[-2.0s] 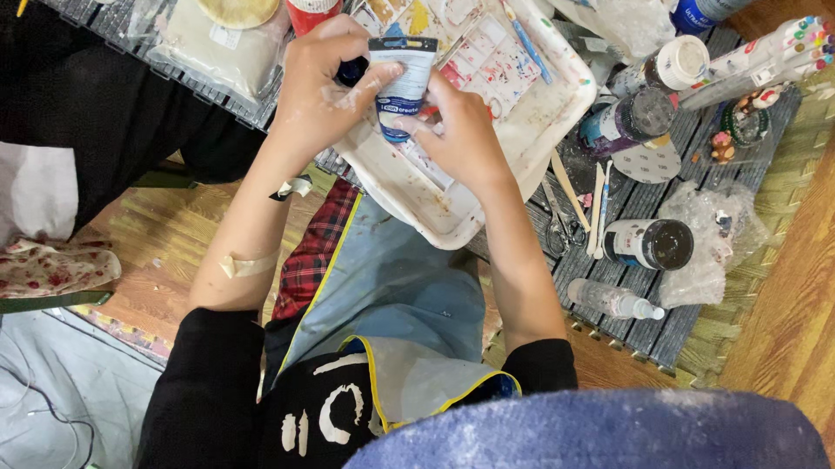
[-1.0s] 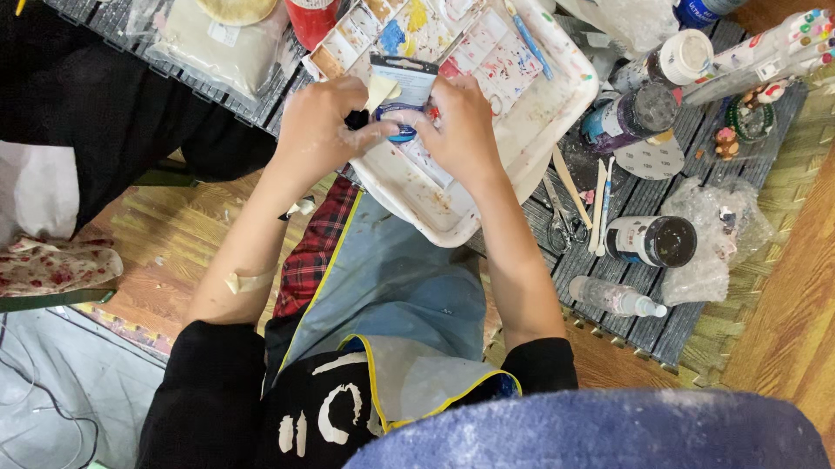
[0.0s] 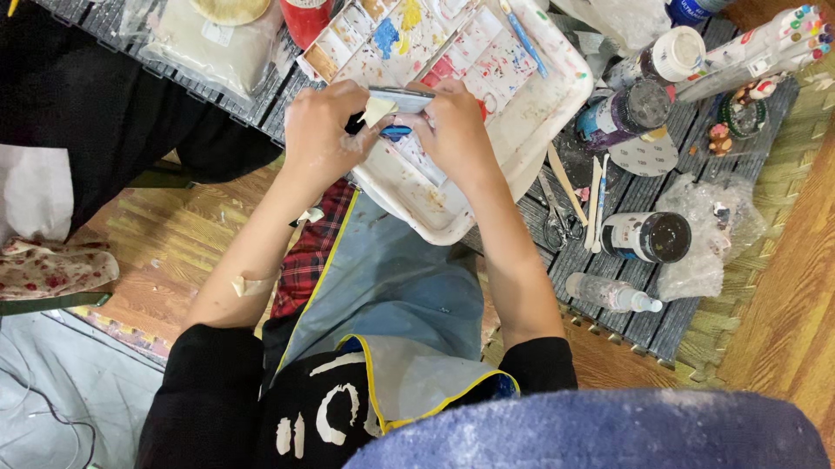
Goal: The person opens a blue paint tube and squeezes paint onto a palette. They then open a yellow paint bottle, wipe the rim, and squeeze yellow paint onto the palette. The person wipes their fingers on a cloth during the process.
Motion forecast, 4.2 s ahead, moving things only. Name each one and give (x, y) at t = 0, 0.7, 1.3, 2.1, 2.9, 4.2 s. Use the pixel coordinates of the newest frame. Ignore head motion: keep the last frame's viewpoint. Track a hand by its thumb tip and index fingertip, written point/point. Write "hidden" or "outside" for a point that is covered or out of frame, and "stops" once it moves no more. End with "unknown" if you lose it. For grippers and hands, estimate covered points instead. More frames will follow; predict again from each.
blue and white paint tube: (398, 112) (401, 117) (404, 131) (405, 135) (404, 139) (449, 74)
black paint tube cap: (355, 124) (355, 130) (353, 131) (353, 131) (352, 132) (335, 135)
left hand: (390, 125)/(372, 109) (384, 142)/(365, 118) (367, 142)/(381, 114) (369, 141)/(382, 115) (367, 139)/(381, 116) (350, 155)/(342, 102)
right hand: (406, 120)/(409, 98) (403, 131)/(405, 104) (407, 134)/(403, 116) (402, 131)/(403, 114) (409, 127)/(402, 117) (433, 92)/(441, 70)

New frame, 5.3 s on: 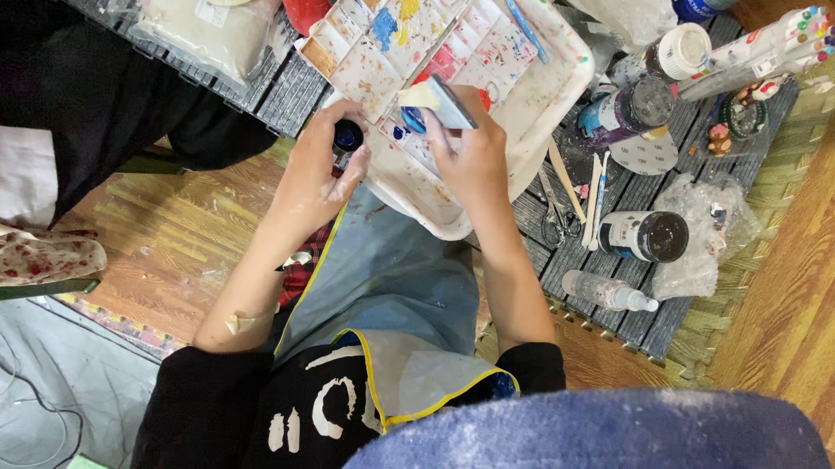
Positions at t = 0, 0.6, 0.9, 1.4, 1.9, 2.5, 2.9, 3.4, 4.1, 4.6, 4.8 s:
blue and white paint tube: (431, 107) (500, 135) (513, 166) (518, 185) (563, 198) (587, 245) (593, 260) (589, 238) (558, 190) stops
black paint tube cap: (346, 137) (410, 156) (422, 162) (437, 170) (477, 181) (511, 214) (526, 236) (539, 228) (545, 231) stops
small yellow paint bottle: hidden hidden hidden hidden hidden hidden hidden hidden outside outside (476, 183)
left hand: (365, 153)/(353, 108) (421, 181)/(406, 129) (432, 186)/(429, 147) (448, 188)/(454, 154) (478, 198)/(489, 163) (522, 243)/(528, 194) (530, 257)/(539, 222) (514, 242)/(538, 217) outside outside (451, 199)/(490, 150)
right hand: (429, 112)/(441, 91) (493, 140)/(500, 119) (486, 168)/(517, 146) (483, 179)/(516, 170) (517, 188)/(556, 177) (544, 231)/(563, 225) (561, 248)/(583, 241) (567, 228)/(589, 220) (560, 201)/(574, 192) (567, 191)/(575, 182) (504, 193)/(515, 163)

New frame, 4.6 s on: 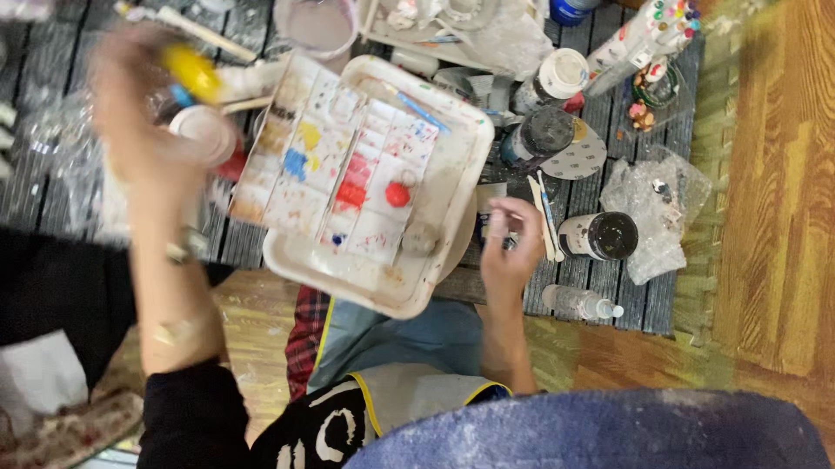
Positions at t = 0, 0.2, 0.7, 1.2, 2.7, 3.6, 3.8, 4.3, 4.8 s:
small yellow paint bottle: (193, 73) (399, 234) (423, 256) (440, 289) (456, 290) (466, 302) (475, 313) (485, 273) (483, 271)
black bottle cap with yellow paint inside: hidden (407, 218) (447, 252) (462, 286) (541, 298) (468, 226) stops
small clear spray bottle: (579, 304) (579, 304) (579, 304) (579, 304) (579, 304) (579, 304) (579, 304) (573, 293) (530, 298)
left hand: (223, 125)/(181, 67) (384, 253)/(397, 204) (432, 274)/(431, 243) (443, 278)/(437, 291) (454, 268)/(449, 311) (473, 318)/(472, 286) (474, 327)/(482, 295) (485, 286)/(490, 261) (475, 282)/(483, 256)
right hand: (494, 209)/(498, 199) (435, 231)/(436, 201) (451, 256)/(452, 236) (454, 295)/(463, 264) (500, 293)/(504, 283) (459, 238)/(479, 213) (479, 250)/(499, 227) (554, 284)/(598, 279) (514, 296)/(559, 273)

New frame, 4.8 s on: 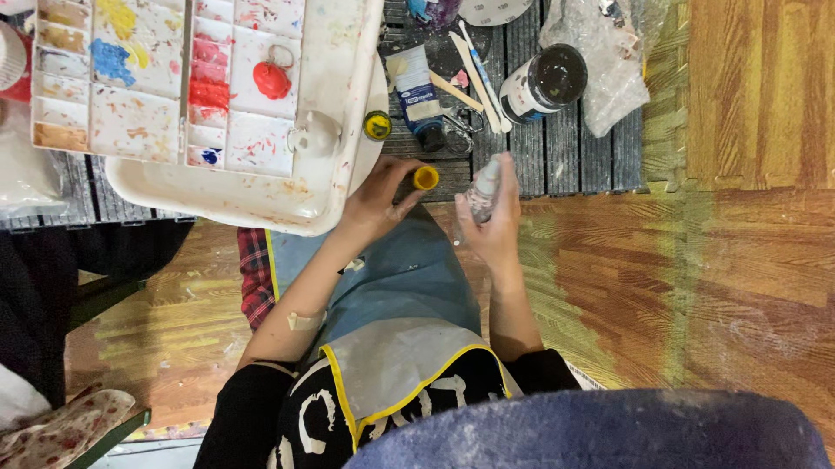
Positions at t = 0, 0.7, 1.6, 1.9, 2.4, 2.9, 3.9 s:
small clear spray bottle: (483, 193) (459, 198) (461, 194) stops
right hand: (464, 196)/(504, 155) (452, 208)/(442, 169) (464, 198)/(429, 165) (466, 196)/(428, 167) stops

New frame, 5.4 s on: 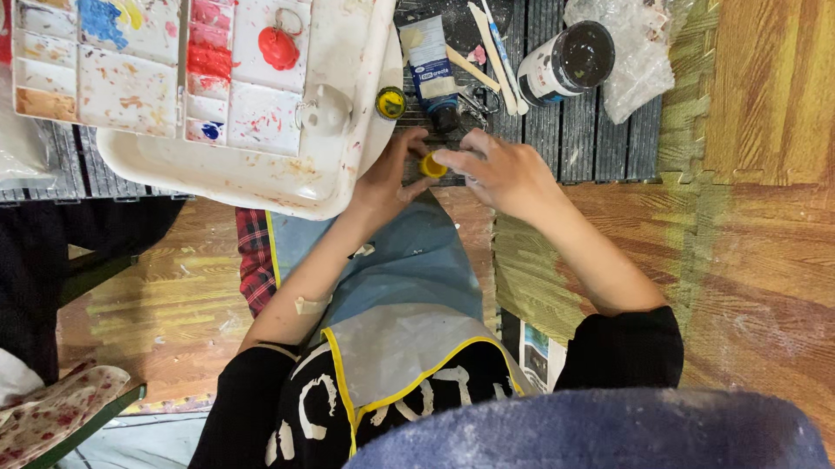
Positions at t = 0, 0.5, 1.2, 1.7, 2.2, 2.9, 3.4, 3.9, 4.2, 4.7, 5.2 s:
small yellow paint bottle: (433, 165) (429, 166) (428, 166) (430, 166) (430, 166) (422, 167) (423, 163) (457, 179) (458, 176) (445, 167) (436, 167)
small clear spray bottle: (475, 180) (475, 180) (473, 179) (471, 179) (471, 178) (499, 172) (487, 178) (492, 180) (488, 178) (478, 175) (473, 170)
left hand: (433, 183)/(423, 130) (429, 188)/(419, 132) (430, 184)/(420, 128) (429, 183)/(421, 128) (428, 183)/(422, 131) (419, 175)/(420, 147) (421, 174)/(423, 143) (452, 195)/(460, 152) (444, 187)/(460, 150) (433, 179)/(445, 142) (428, 176)/(436, 141)
right hand: (471, 180)/(443, 160) (471, 182)/(441, 160) (469, 178)/(439, 160) (464, 184)/(436, 160) (465, 183)/(437, 162) (500, 175)/(502, 157) (496, 191)/(472, 171) (496, 177)/(473, 169) (488, 171)/(468, 163) (477, 172)/(462, 164) (461, 163)/(456, 162)

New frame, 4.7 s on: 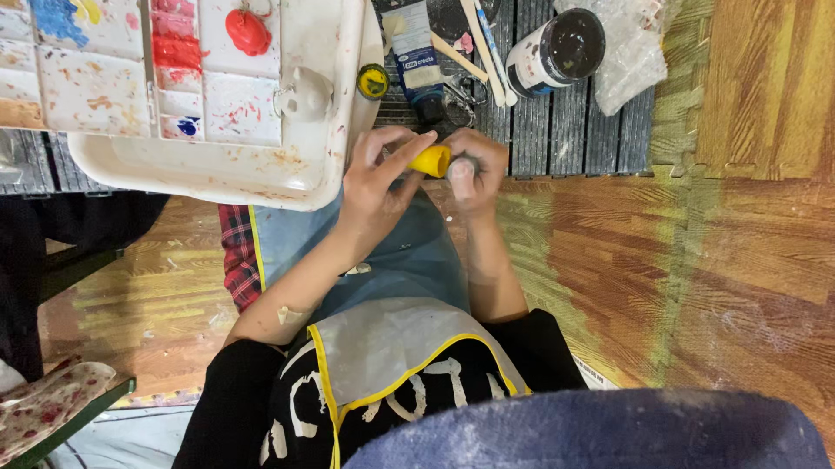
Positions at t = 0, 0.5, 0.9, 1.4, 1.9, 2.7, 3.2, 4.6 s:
small yellow paint bottle: (431, 160) (421, 161) (417, 161) (420, 163) (412, 202) (271, 196) (289, 188) (317, 200)
black bottle cap with yellow paint inside: (373, 82) (373, 82) (373, 82) (373, 82) (373, 82) (365, 115) (298, 192) (332, 191)
small clear spray bottle: (463, 168) (457, 163) (460, 158) (462, 161) (481, 149) (449, 165) stops
left hand: (419, 174)/(429, 135) (413, 170)/(420, 135) (409, 171)/(417, 136) (412, 172)/(418, 138) (421, 226)/(407, 179) (283, 213)/(253, 173) (291, 203)/(268, 166) (331, 220)/(316, 178)
right hand: (463, 165)/(449, 157) (446, 156)/(442, 156) (448, 153)/(443, 155) (451, 153)/(448, 158) (543, 150)/(478, 135) (369, 130)/(403, 85) (322, 203)/(337, 143) (343, 185)/(347, 167)

